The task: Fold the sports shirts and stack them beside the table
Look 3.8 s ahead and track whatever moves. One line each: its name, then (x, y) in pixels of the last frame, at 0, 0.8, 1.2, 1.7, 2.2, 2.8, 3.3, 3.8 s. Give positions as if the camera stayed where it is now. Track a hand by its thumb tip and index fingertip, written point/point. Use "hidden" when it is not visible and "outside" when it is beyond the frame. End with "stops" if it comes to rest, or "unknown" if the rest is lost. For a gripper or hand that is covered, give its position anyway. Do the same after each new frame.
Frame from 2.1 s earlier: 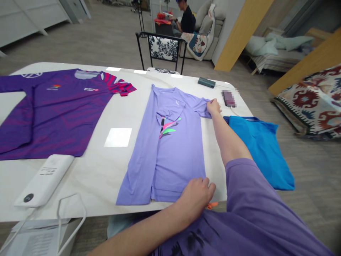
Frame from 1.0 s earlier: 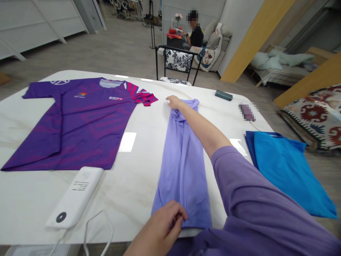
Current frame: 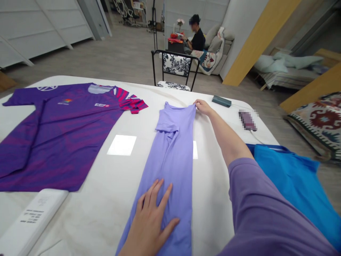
lavender T-shirt: (170, 165) (170, 166) (170, 177) (171, 176) outside (172, 167) (173, 166) (174, 164)
left hand: (171, 214)/(174, 186) (177, 249)/(182, 201) outside/(145, 220) outside unknown
right hand: (195, 106)/(194, 106) (184, 115)/(183, 109) (177, 143)/(180, 131) outside unknown

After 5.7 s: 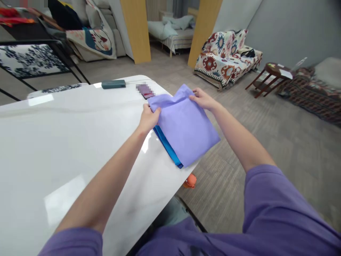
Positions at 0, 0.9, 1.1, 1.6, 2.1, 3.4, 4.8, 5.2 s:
lavender T-shirt: (185, 127) (191, 119) stops
purple jersey with pink striped sleeve: outside outside outside outside outside (2, 227) (43, 236) (31, 237)
left hand: (160, 109)/(153, 104) (49, 215)/(23, 208) outside outside (85, 240)/(75, 220) outside outside outside

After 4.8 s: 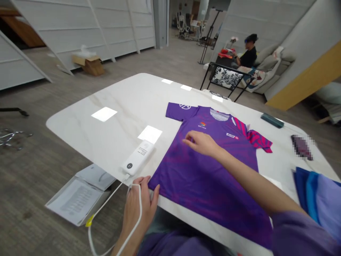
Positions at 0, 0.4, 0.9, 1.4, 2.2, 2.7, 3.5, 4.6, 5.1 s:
purple jersey with pink striped sleeve: (210, 171) (197, 160) (210, 163) (223, 170) (232, 172) (228, 170) (220, 162) (234, 171) (259, 178)
left hand: (156, 185)/(151, 177) (156, 184)/(158, 184) (173, 196)/(179, 195) (187, 206)/(193, 209) (199, 212)/(202, 214) (199, 184)/(204, 168) (203, 192)/(206, 168) (279, 244)/(276, 239) (287, 242)/(301, 250)
right hand: (182, 139)/(186, 141) (163, 109)/(170, 109) (211, 100)/(212, 102) (219, 124)/(228, 121) (240, 124)/(241, 123) (218, 118)/(220, 118) (204, 109)/(204, 105) (273, 138)/(270, 137) unknown

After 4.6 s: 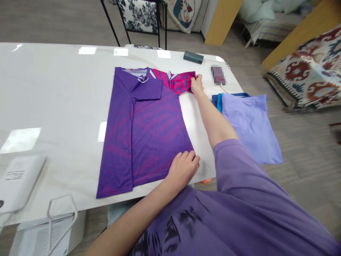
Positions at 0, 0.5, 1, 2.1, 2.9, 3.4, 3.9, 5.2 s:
purple jersey with pink striped sleeve: (147, 132) (142, 132) (118, 132) (127, 136) (132, 179) (130, 142) (140, 124) (142, 127)
left hand: (197, 165)/(195, 162) (184, 167)/(193, 166) (148, 182)/(157, 175) (120, 192)/(113, 170) outside (71, 114)/(88, 114) (137, 126)/(130, 112) (121, 107)/(114, 104)

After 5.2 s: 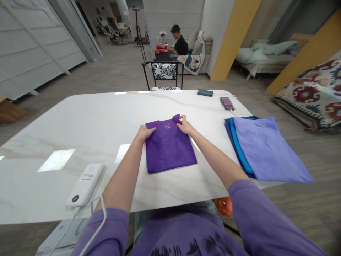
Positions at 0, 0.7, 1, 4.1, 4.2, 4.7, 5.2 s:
purple jersey with pink striped sleeve: (169, 145) (244, 140) (276, 149) (254, 150) (254, 150) (254, 150) (262, 147)
left hand: (156, 129)/(151, 128) (242, 133)/(240, 119) (261, 127)/(256, 118) unknown
right hand: (178, 124)/(178, 119) (307, 131)/(291, 116) (301, 125)/(294, 116) (233, 104)/(232, 101) (234, 105)/(232, 101) (246, 97)/(246, 98) (280, 137)/(283, 135)

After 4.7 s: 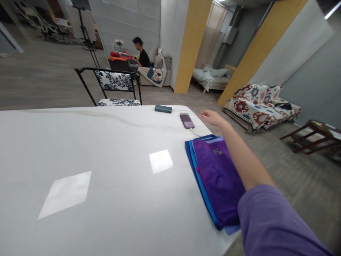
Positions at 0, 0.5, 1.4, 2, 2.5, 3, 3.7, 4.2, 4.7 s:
purple jersey with pink striped sleeve: (218, 176) (224, 172) outside outside outside outside outside outside (112, 225)
right hand: (201, 117)/(201, 117) (237, 161)/(238, 157) outside outside/(81, 248) (122, 214)/(141, 189) outside unknown

